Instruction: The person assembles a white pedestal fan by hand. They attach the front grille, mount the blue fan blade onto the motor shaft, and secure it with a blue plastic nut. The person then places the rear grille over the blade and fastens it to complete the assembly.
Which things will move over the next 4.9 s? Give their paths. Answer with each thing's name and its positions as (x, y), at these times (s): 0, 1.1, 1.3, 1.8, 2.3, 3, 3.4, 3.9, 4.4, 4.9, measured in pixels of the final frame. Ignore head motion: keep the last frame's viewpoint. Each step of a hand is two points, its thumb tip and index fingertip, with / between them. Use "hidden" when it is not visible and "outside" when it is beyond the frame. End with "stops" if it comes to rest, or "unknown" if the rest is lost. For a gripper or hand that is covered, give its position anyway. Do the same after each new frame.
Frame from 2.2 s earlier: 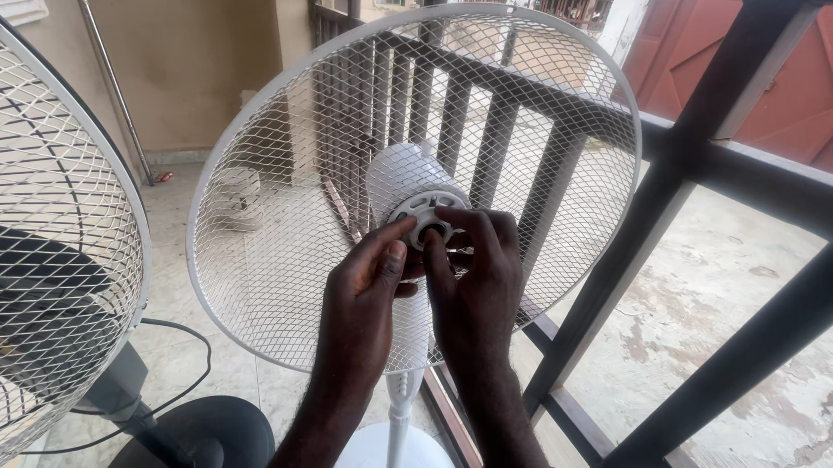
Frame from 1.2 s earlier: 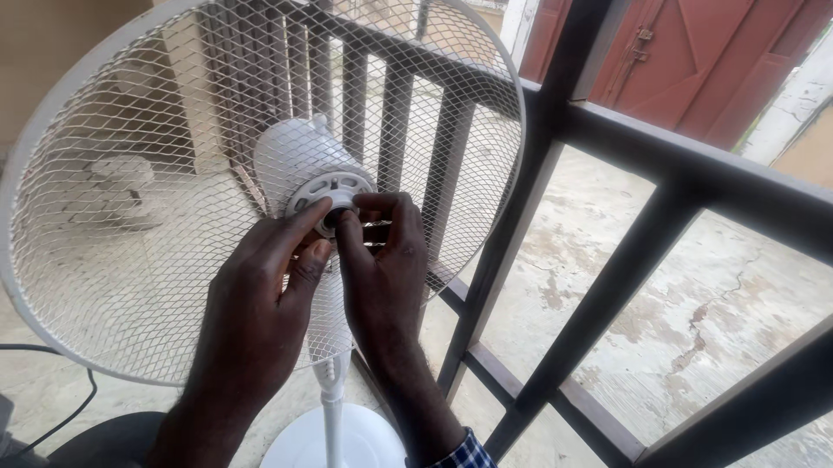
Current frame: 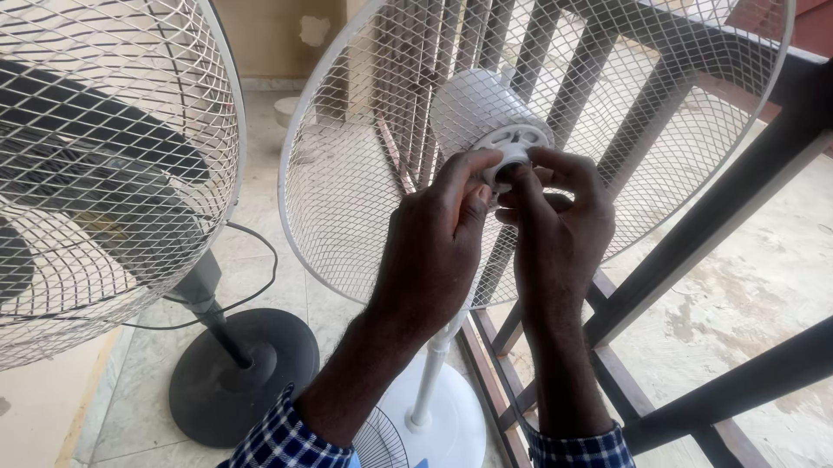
white plastic lock nut: (509, 165) (527, 172) (525, 171) (542, 168) (532, 179) (537, 190) (520, 174) stops
white mesh fan grille: (523, 124) (523, 124) (523, 124) (523, 124) (523, 124) (523, 124) (615, 159) (540, 179) (538, 181) (532, 183)
left hand: (484, 186)/(495, 155) (494, 198)/(492, 176) (496, 196)/(494, 180) (496, 194)/(502, 199) (520, 140)/(540, 159) (541, 169)/(493, 202) outside outside outside outside
right hand: (521, 170)/(531, 161) (503, 185)/(543, 161) (510, 184)/(547, 159) (527, 182)/(559, 157) (525, 192)/(561, 159) (509, 201)/(569, 174) (507, 187)/(550, 167) (495, 191)/(540, 162) (503, 170)/(539, 179) (500, 211)/(533, 152)

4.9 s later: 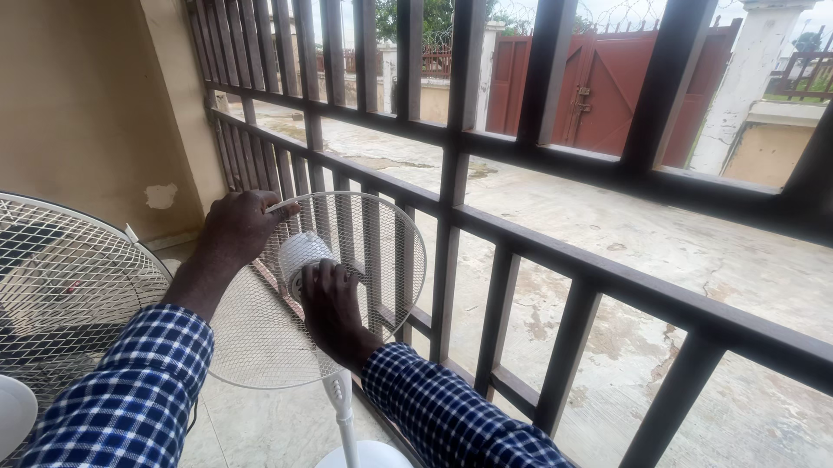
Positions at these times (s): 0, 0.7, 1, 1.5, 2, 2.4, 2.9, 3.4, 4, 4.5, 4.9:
white mesh fan grille: (302, 289) (304, 291) (305, 291) (308, 291) (312, 291) (312, 287) (312, 285) (312, 283) (315, 277) stops
left hand: (299, 206)/(280, 207) (298, 206)/(281, 217) (296, 205)/(280, 214) (295, 206)/(278, 216) (297, 209)/(276, 214) (294, 208)/(278, 218) (294, 208)/(277, 213) (296, 209)/(275, 205) (237, 225)/(228, 217) (226, 232)/(225, 219) (237, 240)/(221, 239)
right hand: (309, 301)/(313, 269) (304, 293)/(312, 274) (303, 294)/(313, 269) (301, 294)/(319, 269) (300, 294)/(323, 271) (300, 295)/(326, 269) (300, 286)/(324, 268) (299, 288)/(326, 282) (320, 294)/(320, 312) (320, 295)/(320, 315) (319, 299)/(321, 322)

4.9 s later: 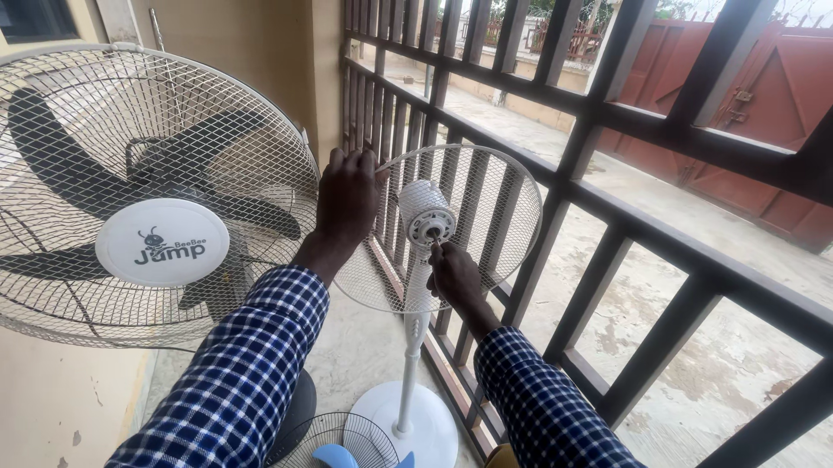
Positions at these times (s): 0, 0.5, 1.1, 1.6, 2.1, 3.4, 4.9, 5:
blue three-wing fan blade: (364, 464) (364, 464) (364, 464) (364, 464) (364, 464) (311, 461) (354, 393) (357, 395)
left hand: (386, 174)/(373, 171) (373, 197)/(363, 175) (332, 386)/(320, 372) (338, 449)/(319, 449) outside outside (367, 407)/(368, 427) (368, 408)/(370, 431)
right hand: (435, 245)/(430, 266) (427, 275)/(428, 284) (386, 384)/(388, 392) (361, 424)/(363, 429) (355, 458)/(357, 462) outside (382, 377)/(381, 375) (387, 378)/(387, 376)

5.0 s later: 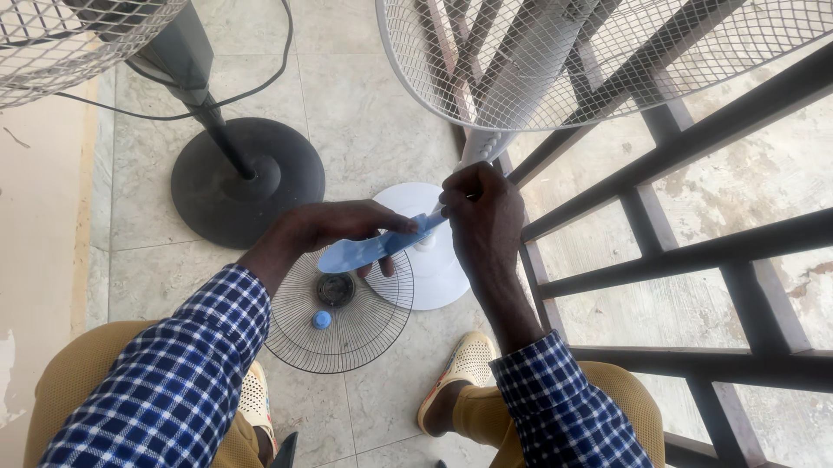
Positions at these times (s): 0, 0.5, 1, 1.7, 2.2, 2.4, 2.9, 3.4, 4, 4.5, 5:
blue three-wing fan blade: (422, 226) (460, 209) (540, 163) (695, 129) outside outside outside outside outside outside outside
left hand: (412, 223)/(405, 247) (433, 189)/(448, 222) (495, 120)/(509, 192) (589, 40)/(602, 83) (636, 36)/(632, 41) (642, 42)/(630, 43) outside/(626, 4) (646, 5)/(636, 9) outside outside outside
right hand: (451, 191)/(451, 187) (499, 193)/(499, 184) (542, 128)/(565, 112) (634, 114)/(781, 89) outside outside outside outside outside outside outside

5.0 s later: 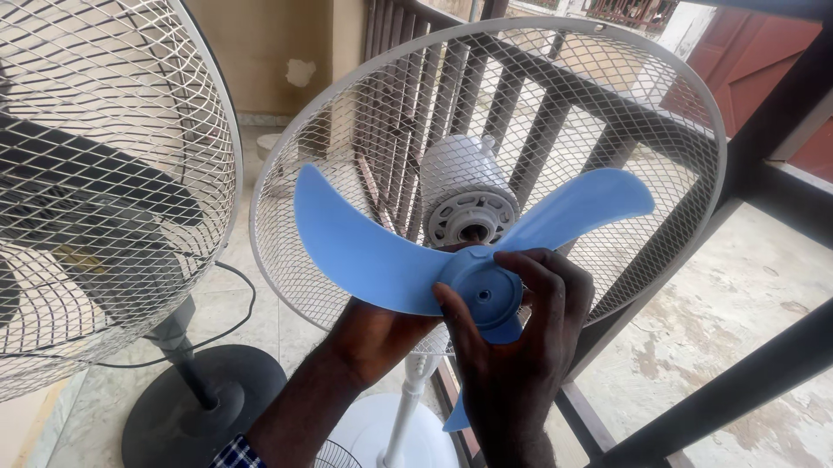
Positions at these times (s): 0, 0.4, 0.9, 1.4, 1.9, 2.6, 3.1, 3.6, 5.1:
blue three-wing fan blade: (479, 287) (471, 282) (474, 282) (470, 276) (469, 266) (477, 284) (471, 264) (475, 257) (484, 250)
left hand: (421, 260)/(457, 264) (413, 257)/(452, 261) (411, 255)/(447, 260) (416, 259)/(445, 262) (418, 261)/(443, 253) (405, 270)/(443, 261) (420, 270)/(447, 262) (450, 289)/(456, 259) (484, 310)/(482, 325)
right hand: (438, 293)/(502, 259) (466, 284)/(520, 266) (471, 288)/(512, 264) (477, 284)/(504, 254) (482, 277)/(508, 246) (508, 290)/(520, 264) (500, 277)/(512, 259) (506, 269)/(520, 251) (513, 262)/(528, 249)

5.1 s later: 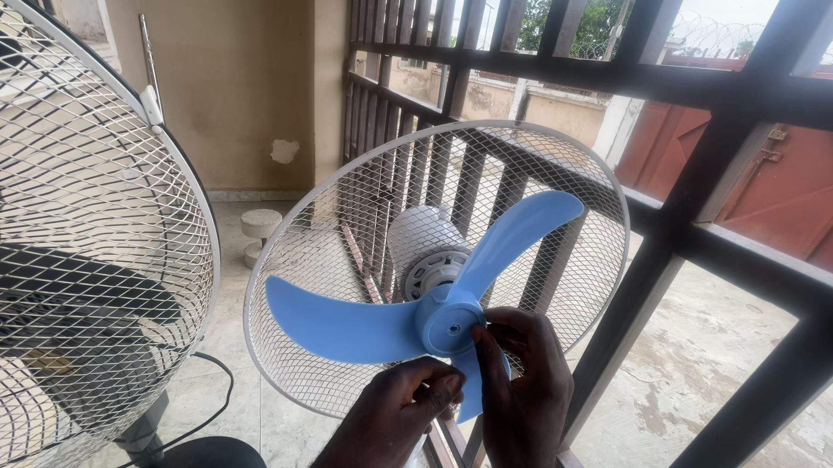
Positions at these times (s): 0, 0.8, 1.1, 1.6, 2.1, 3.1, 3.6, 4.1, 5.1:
blue three-wing fan blade: (450, 321) (450, 340) (459, 355) (465, 350) (467, 340) (457, 335) (459, 334) (452, 327) (445, 317)
left hand: (457, 379)/(458, 393) (422, 342)/(429, 351) (423, 337)/(422, 317) (452, 382)/(450, 314) (449, 378)/(449, 298) (453, 355)/(443, 294) (456, 346)/(450, 295) (453, 345)/(448, 300) (463, 288)/(457, 267)
right hand: (477, 331)/(490, 318) (463, 361)/(470, 323) (483, 373)/(481, 339) (484, 373)/(485, 335) (484, 361)/(490, 325) (481, 348)/(482, 309) (476, 350)/(482, 306) (469, 346)/(476, 305) (463, 338)/(473, 313)

